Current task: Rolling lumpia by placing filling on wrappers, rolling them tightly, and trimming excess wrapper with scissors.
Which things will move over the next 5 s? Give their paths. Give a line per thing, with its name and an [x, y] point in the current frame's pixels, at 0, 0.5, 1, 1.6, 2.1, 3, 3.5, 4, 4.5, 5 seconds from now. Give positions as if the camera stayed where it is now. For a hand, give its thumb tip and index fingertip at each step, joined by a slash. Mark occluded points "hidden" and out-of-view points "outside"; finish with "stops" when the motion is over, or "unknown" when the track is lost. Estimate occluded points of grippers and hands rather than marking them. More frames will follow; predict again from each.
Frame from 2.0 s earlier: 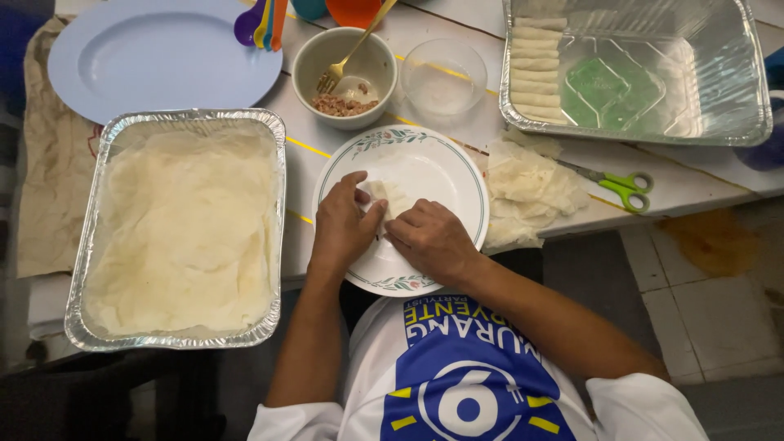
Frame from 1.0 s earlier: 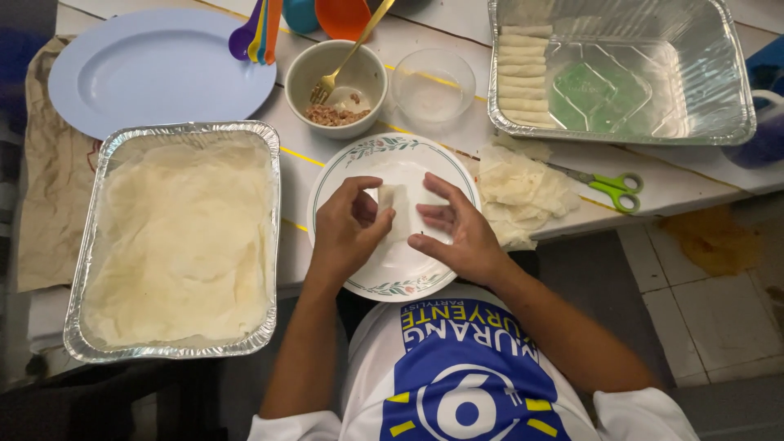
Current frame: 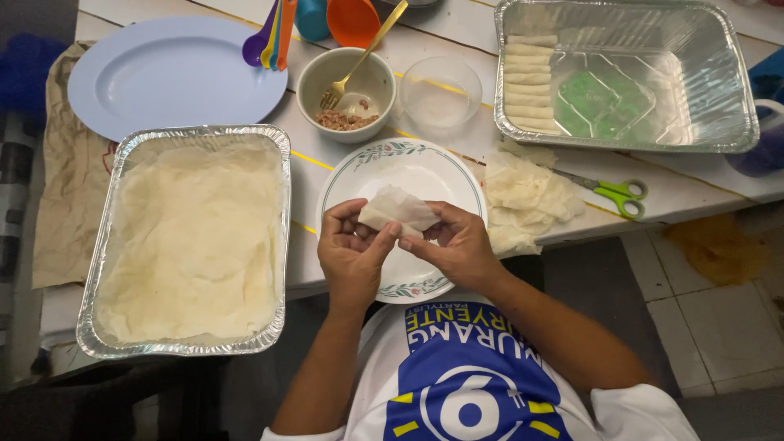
white lumpia roll: [397, 214] [402, 237] [403, 245] [404, 249] [399, 254] [403, 257] [403, 259] [399, 269] stops
left hand: [394, 225]/[361, 205] [405, 254]/[393, 234] [410, 256]/[394, 242] [407, 260]/[398, 242] [411, 265]/[402, 242] [409, 264]/[403, 250] [409, 270]/[400, 247] [406, 276]/[400, 261] [407, 277]/[407, 273] [407, 279]/[400, 268]
right hand: [396, 244]/[402, 210] [411, 262]/[406, 227] [409, 262]/[405, 239] [412, 258]/[404, 239] [413, 257]/[406, 242] [411, 263]/[404, 245] [411, 262]/[403, 247] [415, 273]/[406, 259] [413, 272]/[406, 260] [414, 288]/[405, 267]

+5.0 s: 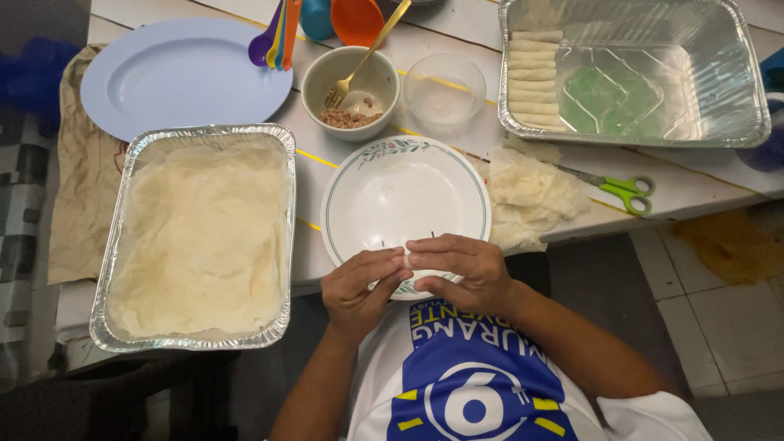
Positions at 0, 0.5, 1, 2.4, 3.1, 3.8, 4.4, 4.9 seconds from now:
left hand: [409, 273]/[402, 263] [409, 271]/[400, 261] [407, 268]/[395, 238] [409, 264]/[407, 255] [409, 265]/[406, 250] [411, 274]/[395, 239] [411, 275]/[402, 246] [405, 269]/[398, 253]
right hand: [415, 282]/[406, 261] [410, 277]/[403, 263] [414, 270]/[408, 254] [421, 277]/[423, 228] [419, 267]/[414, 246] [418, 267]/[415, 247] [416, 266]/[413, 248] [415, 276]/[412, 242]

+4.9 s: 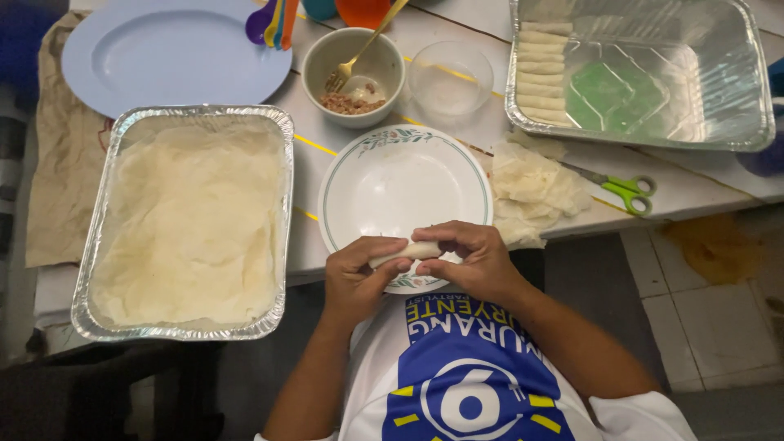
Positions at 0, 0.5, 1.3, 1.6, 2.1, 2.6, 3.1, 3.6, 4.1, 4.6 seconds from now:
right hand: [417, 271]/[416, 235] [425, 260]/[421, 236] [420, 258]/[416, 235] [421, 259]/[419, 217] [425, 259]/[435, 228] [425, 252]/[434, 239] [425, 251]/[430, 238] [426, 251]/[436, 199] [422, 253]/[418, 231] [415, 256]/[411, 235]

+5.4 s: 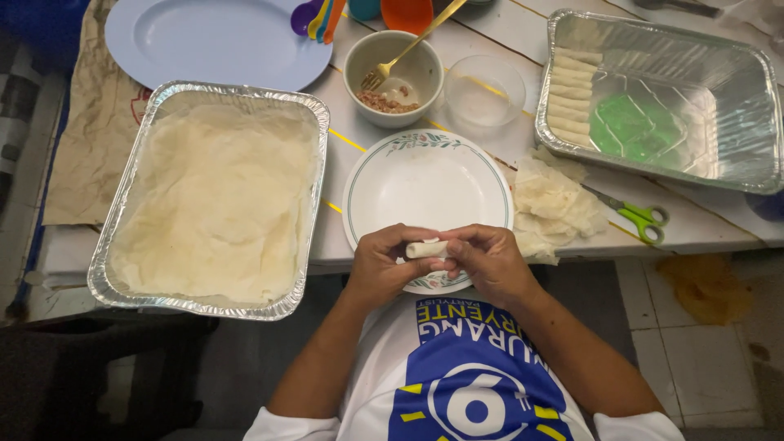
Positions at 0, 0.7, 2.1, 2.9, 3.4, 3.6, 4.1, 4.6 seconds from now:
white lumpia roll: [430, 249] [440, 246] [438, 248] [444, 245] stops
left hand: [444, 264]/[437, 231] [439, 254]/[434, 227] [440, 263]/[436, 237] [451, 261]/[446, 237] [451, 261]/[449, 242] stops
right hand: [451, 245]/[441, 236] [450, 257]/[449, 234] [455, 268]/[464, 214] [466, 258]/[472, 227] [468, 260]/[473, 245] [466, 261]/[475, 240] [464, 258]/[472, 247] [465, 254]/[469, 250]

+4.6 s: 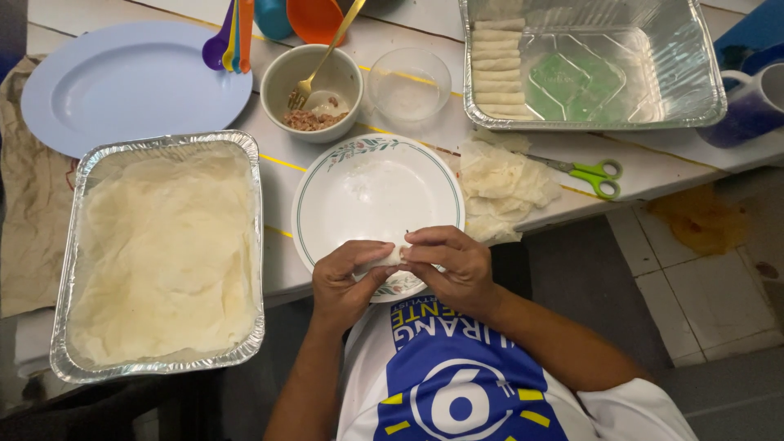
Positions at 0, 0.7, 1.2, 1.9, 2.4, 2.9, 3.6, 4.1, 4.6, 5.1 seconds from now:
right hand: [402, 259]/[402, 254] [404, 263]/[407, 256] [406, 262]/[406, 259] [402, 256]/[400, 255] [401, 258]/[401, 243] [404, 254]/[402, 240] [398, 259]/[401, 243] [399, 253]/[399, 248] [400, 257]/[398, 247] [487, 263]/[488, 252]

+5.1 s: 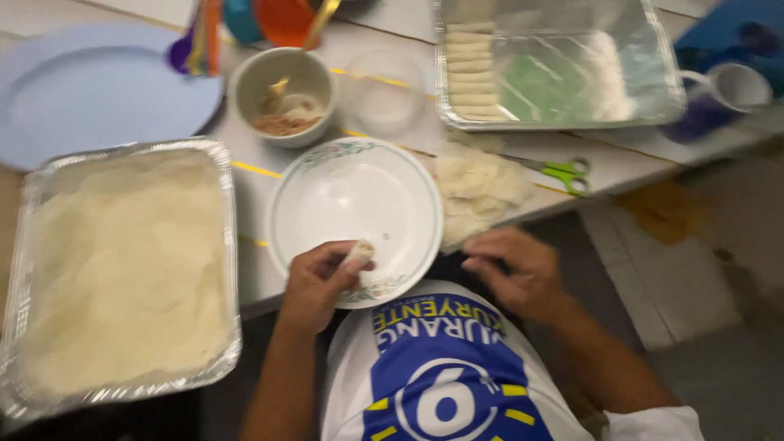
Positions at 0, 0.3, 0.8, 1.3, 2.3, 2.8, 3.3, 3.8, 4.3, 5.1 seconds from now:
white lumpia roll: [356, 256] [360, 249] [364, 248] [358, 248] [356, 254] [355, 259] [355, 261] [354, 262] [350, 252] [339, 250]
green-handled scissors: [548, 169] [548, 169] [557, 176] [560, 182] [422, 265] [404, 272] [405, 276] [407, 273] [408, 270] [399, 261]
left hand: [361, 263]/[364, 246] [358, 259]/[364, 241] [367, 251]/[376, 240] [359, 252]/[369, 241] [358, 262]/[366, 243] [354, 266]/[362, 252] [358, 268]/[366, 256] [355, 266]/[365, 255] [357, 257]/[362, 239] [357, 248]/[350, 229]
right hand: [465, 262]/[466, 252] [614, 188]/[619, 179] [581, 189]/[574, 169] [585, 201]/[580, 172] [439, 308]/[427, 265] [426, 318]/[408, 279] [426, 319]/[407, 282] [422, 309]/[406, 281] [423, 314]/[408, 276] [419, 291]/[410, 252]

